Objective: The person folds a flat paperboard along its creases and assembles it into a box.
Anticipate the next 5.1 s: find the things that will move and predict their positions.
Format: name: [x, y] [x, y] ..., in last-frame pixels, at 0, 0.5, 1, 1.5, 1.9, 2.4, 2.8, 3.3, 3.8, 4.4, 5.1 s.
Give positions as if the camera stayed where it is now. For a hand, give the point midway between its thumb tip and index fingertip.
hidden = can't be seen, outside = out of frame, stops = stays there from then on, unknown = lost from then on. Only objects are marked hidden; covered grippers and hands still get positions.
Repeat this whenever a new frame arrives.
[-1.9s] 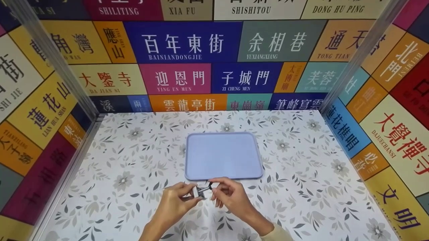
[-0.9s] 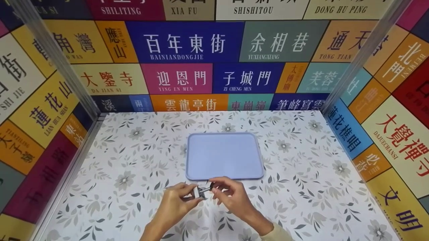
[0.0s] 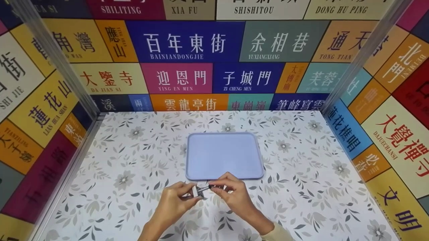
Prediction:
metal bracket with bolt: [198, 191] [198, 192] [198, 192] [198, 192] [198, 192] [198, 192] [198, 192] [197, 192] [197, 193] [197, 195] [199, 200]
small black nut: [210, 186] [211, 186] [211, 187] [211, 187] [211, 188] [212, 187] [211, 188] [212, 186] [215, 181] [216, 179] [221, 174]
left hand: [204, 188] [205, 188] [205, 189] [205, 189] [205, 189] [205, 188] [205, 189] [204, 189] [204, 190] [203, 192] [203, 197]
right hand: [215, 183] [217, 180] [215, 181] [215, 182] [215, 184] [217, 181] [215, 183] [216, 181] [218, 177] [219, 176] [224, 172]

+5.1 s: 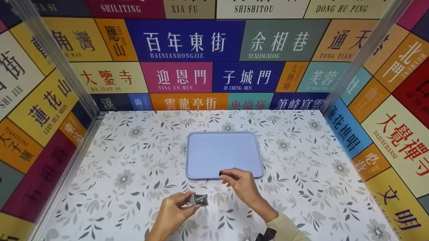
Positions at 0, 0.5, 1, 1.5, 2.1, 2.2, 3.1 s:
small black nut: [221, 173] [223, 165] [225, 162] [225, 160] [225, 157] [225, 157] [223, 161]
right hand: [224, 171] [227, 164] [229, 161] [230, 158] [229, 155] [229, 155] [228, 159]

